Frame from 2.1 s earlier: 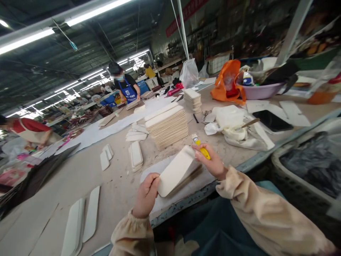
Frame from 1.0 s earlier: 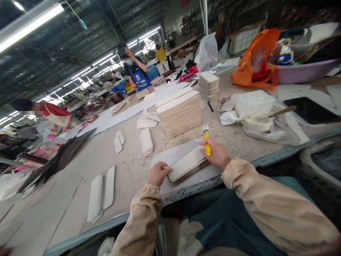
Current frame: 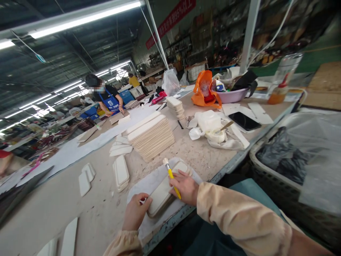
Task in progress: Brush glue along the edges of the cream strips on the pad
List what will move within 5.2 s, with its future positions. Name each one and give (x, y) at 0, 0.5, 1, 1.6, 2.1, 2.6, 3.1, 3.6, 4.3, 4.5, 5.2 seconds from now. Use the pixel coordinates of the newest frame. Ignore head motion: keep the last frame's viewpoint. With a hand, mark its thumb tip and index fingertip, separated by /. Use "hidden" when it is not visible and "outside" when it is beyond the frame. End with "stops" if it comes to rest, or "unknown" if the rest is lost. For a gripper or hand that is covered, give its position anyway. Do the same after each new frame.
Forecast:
yellow-handled glue brush: (172, 178) (188, 163) (192, 156) (199, 150) (199, 150) (200, 151) (198, 150) (198, 152) (166, 109) (163, 110) (183, 138)
cream rounded strip: (166, 188) (167, 187) (167, 181) (185, 192) (188, 189) (189, 187) (187, 191) (175, 187) (144, 126) (144, 125) (149, 126)
left hand: (150, 198)/(149, 198) (150, 199)/(150, 197) (150, 202)/(146, 208) (178, 216)/(172, 218) (184, 216)/(188, 208) (188, 219)/(188, 210) (187, 220)/(186, 213) unknown
right hand: (171, 192)/(171, 187) (184, 170)/(184, 166) (184, 162)/(189, 159) (189, 155)/(196, 152) (189, 156)/(197, 152) (189, 155)/(197, 152) (190, 155)/(196, 153) (190, 154)/(195, 153) (160, 111)/(164, 109) (158, 113)/(161, 110) (176, 142)/(179, 139)

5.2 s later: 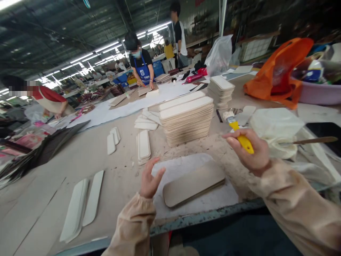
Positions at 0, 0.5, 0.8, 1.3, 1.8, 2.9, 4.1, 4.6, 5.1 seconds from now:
yellow-handled glue brush: (241, 137) (213, 180) (188, 188) (198, 180) (228, 174) (217, 178) (184, 192) (219, 174) (218, 185)
left hand: (162, 167)/(159, 158) (176, 209)/(164, 183) (176, 209)/(161, 182) (175, 207)/(161, 182) (174, 207)/(163, 183) (175, 207)/(163, 183) (175, 208)/(161, 182) (174, 206)/(162, 183) (174, 205)/(162, 183)
right hand: (228, 140)/(231, 137) (217, 176)/(211, 176) (188, 182)/(188, 186) (197, 173)/(204, 187) (222, 174)/(222, 174) (213, 176)/(218, 182) (184, 187)/(189, 192) (214, 171)/(215, 175) (217, 182)/(219, 188)

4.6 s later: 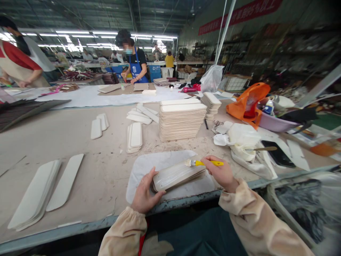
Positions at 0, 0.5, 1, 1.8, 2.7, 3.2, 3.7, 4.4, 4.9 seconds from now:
yellow-handled glue brush: (205, 163) (205, 169) (216, 169) (200, 177) (224, 176) hidden hidden (228, 168) (225, 165)
cream rounded strip: (34, 193) (34, 193) (34, 193) (34, 193) (34, 193) (34, 193) (34, 191) (58, 171) (189, 185)
left hand: (162, 190)/(154, 168) (162, 190)/(154, 168) (162, 190)/(155, 168) (161, 190)/(154, 169) (161, 190)/(154, 169) (165, 196)/(153, 170) (75, 187)/(68, 189) (58, 185)/(59, 190) (172, 200)/(172, 204)
right hand: (202, 159)/(202, 164) (205, 166)/(205, 173) (213, 166)/(212, 170) (201, 177)/(198, 177) (218, 175)/(216, 175) unknown

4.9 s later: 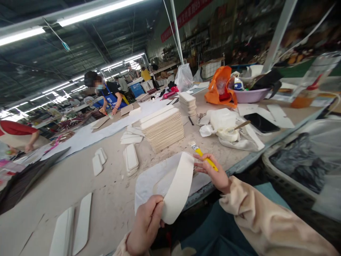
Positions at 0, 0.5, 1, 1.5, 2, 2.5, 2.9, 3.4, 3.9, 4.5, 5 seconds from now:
yellow-handled glue brush: (204, 157) (198, 151) (193, 156) (192, 157) (177, 175) (194, 160) (197, 157) (198, 158) (200, 150) (199, 151) (201, 146)
cream rounded strip: (179, 188) (175, 174) (174, 177) (174, 179) (174, 181) (174, 180) (175, 178) (175, 178) (175, 175) (179, 173) (180, 171)
left hand: (163, 207)/(167, 210) (157, 182)/(157, 179) (158, 187)/(154, 187) (158, 187)/(156, 188) (158, 187)/(157, 185) (158, 186)/(157, 185) (159, 186)/(158, 185) (158, 186)/(158, 185) (163, 183)/(160, 175) (172, 185)/(165, 175) (173, 185)/(165, 171)
right hand: (204, 162)/(204, 160) (192, 157)/(195, 153) (189, 160)/(190, 157) (189, 161)/(188, 159) (178, 185)/(178, 183) (189, 166)/(190, 163) (191, 163)/(194, 159) (192, 162)/(195, 159) (192, 157)/(200, 155) (193, 155)/(196, 154) (194, 154)/(202, 151)

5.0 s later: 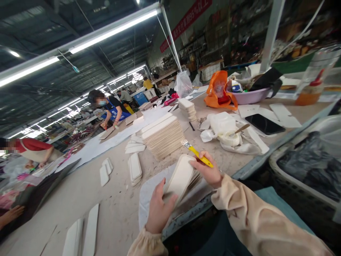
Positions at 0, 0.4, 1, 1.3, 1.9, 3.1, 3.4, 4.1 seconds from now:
yellow-handled glue brush: (198, 154) (202, 156) (200, 158) (200, 159) (205, 154) (192, 143) (191, 143) (193, 139)
cream rounded strip: (180, 180) (195, 201) (197, 204) (196, 202) (198, 193) (173, 160) stops
left hand: (173, 195)/(165, 181) (195, 203)/(197, 203) (196, 203)/(197, 207) (195, 204)/(198, 204) (202, 223)/(203, 215) (158, 165)/(156, 165) unknown

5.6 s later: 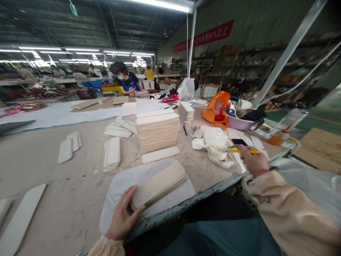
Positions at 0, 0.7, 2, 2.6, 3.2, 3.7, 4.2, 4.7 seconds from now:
yellow-handled glue brush: hidden (237, 148) (208, 163) (152, 189) (182, 174) (183, 177) (161, 192) (193, 173)

